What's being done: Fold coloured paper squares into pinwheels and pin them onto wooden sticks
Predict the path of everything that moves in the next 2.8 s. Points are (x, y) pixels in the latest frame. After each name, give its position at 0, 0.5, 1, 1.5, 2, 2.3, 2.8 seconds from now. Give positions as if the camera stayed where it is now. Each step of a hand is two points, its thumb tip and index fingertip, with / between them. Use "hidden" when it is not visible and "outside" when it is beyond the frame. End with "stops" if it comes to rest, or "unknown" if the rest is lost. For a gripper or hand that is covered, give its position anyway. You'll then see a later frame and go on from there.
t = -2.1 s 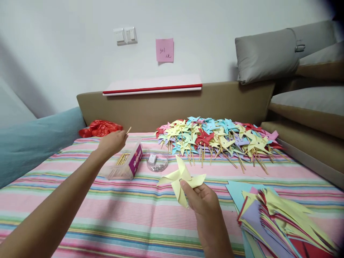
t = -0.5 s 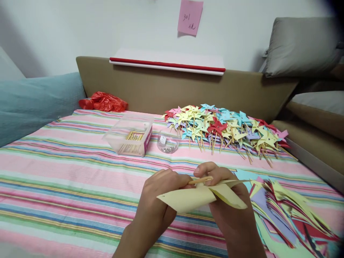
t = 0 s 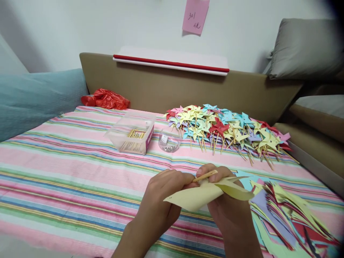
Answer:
yellow paper pinwheel: (209, 192) (210, 191) (216, 201) (214, 201) (164, 148) (166, 144) (164, 141)
wooden stick: (199, 178) (200, 180) (206, 189) (204, 189) (169, 180) (174, 175) (170, 168)
left hand: (187, 188)/(197, 186) (186, 188)/(195, 187) (189, 194)/(197, 191) (187, 191)/(194, 188) (169, 158)/(173, 173) (175, 160)/(180, 168) (172, 159)/(179, 163)
right hand: (210, 185)/(214, 184) (212, 185)/(212, 181) (221, 185)/(212, 179) (207, 181)/(203, 171) (168, 187)/(170, 205) (171, 180)/(173, 200) (173, 178)/(174, 194)

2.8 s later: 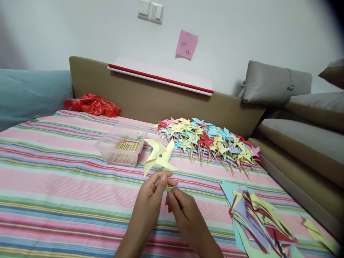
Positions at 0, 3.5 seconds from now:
right hand: (168, 193)/(169, 210) (313, 201)/(303, 193)

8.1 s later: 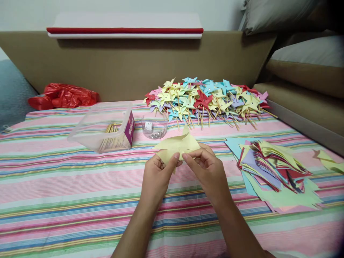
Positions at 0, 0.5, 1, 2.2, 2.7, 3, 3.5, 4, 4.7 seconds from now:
yellow slit paper square: (178, 148) (181, 150) (190, 154) (173, 149) (168, 148) (176, 148) (180, 150) (181, 150) (174, 150)
left hand: (181, 153)/(181, 157) (183, 156)/(180, 151) (187, 162)/(185, 148) (173, 149)/(174, 145) (170, 148)/(170, 145) (176, 152)/(176, 147) (181, 154)/(181, 150) (183, 155)/(181, 151) (175, 152)/(177, 149)
right hand: (185, 155)/(185, 158) (192, 151)/(195, 141) (192, 153)/(186, 150) (198, 149)/(198, 139) (184, 161)/(181, 159) (187, 156)/(186, 157) (186, 155)/(188, 157) (185, 155)/(188, 158) (182, 162)/(183, 159)

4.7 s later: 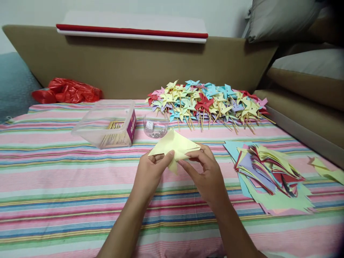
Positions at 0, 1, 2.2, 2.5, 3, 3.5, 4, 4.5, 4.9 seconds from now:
yellow slit paper square: (174, 149) (184, 159) (171, 147) (170, 147) (179, 149) (181, 151) (184, 151) (184, 152) (178, 150)
left hand: (176, 150)/(177, 148) (185, 164)/(182, 166) (168, 146)/(171, 145) (169, 147)/(171, 146) (178, 151)/(179, 150) (183, 153)/(182, 151) (185, 154)/(185, 153) (185, 156)/(184, 156) (177, 150)/(177, 156)
right hand: (181, 160)/(183, 158) (185, 165)/(180, 158) (193, 157)/(202, 140) (182, 164)/(178, 161) (187, 156)/(186, 158) (187, 156)/(188, 160) (187, 156)/(190, 161) (187, 155)/(190, 160) (183, 162)/(184, 160)

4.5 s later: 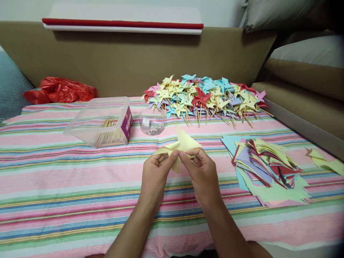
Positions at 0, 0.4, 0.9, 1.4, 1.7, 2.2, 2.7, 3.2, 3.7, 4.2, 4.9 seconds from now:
yellow slit paper square: (179, 148) (172, 147) (180, 153) (187, 155) (189, 147) (181, 150) (166, 148) (173, 148) (176, 148) (179, 149) (175, 149)
left hand: (179, 152)/(179, 153) (171, 147)/(172, 153) (178, 154)/(173, 162) (179, 157)/(178, 155) (188, 155)/(183, 151) (180, 151)/(181, 155) (163, 145)/(164, 146) (175, 148)/(172, 155) (178, 151)/(175, 158) (179, 151)/(178, 156) (173, 150)/(172, 159)
right hand: (181, 152)/(185, 157) (178, 159)/(179, 156) (186, 154)/(187, 146) (185, 155)/(183, 149) (188, 149)/(186, 144) (183, 151)/(180, 148) (182, 159)/(189, 141) (180, 155)/(176, 156) (182, 154)/(185, 158) (182, 154)/(186, 158) (181, 157)/(196, 140)

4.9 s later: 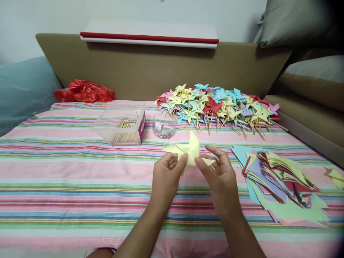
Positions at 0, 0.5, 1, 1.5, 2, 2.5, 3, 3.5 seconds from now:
yellow slit paper square: (189, 153) (179, 160) (177, 172) (160, 165) (163, 160) (150, 151) (154, 145) (171, 148)
left hand: (188, 153)/(186, 161) (180, 161)/(176, 172) (177, 171)/(172, 180) (150, 159)/(164, 160) (153, 156)/(168, 159) (144, 149)/(152, 148) (154, 145)/(155, 142) (170, 148)/(172, 147)
right hand: (195, 160)/(210, 146) (182, 174)/(204, 142) (220, 147)/(216, 140) (159, 128)/(160, 125) (162, 133)/(163, 130) (171, 125)/(172, 124) (221, 153)/(216, 148) (214, 167)/(216, 152)

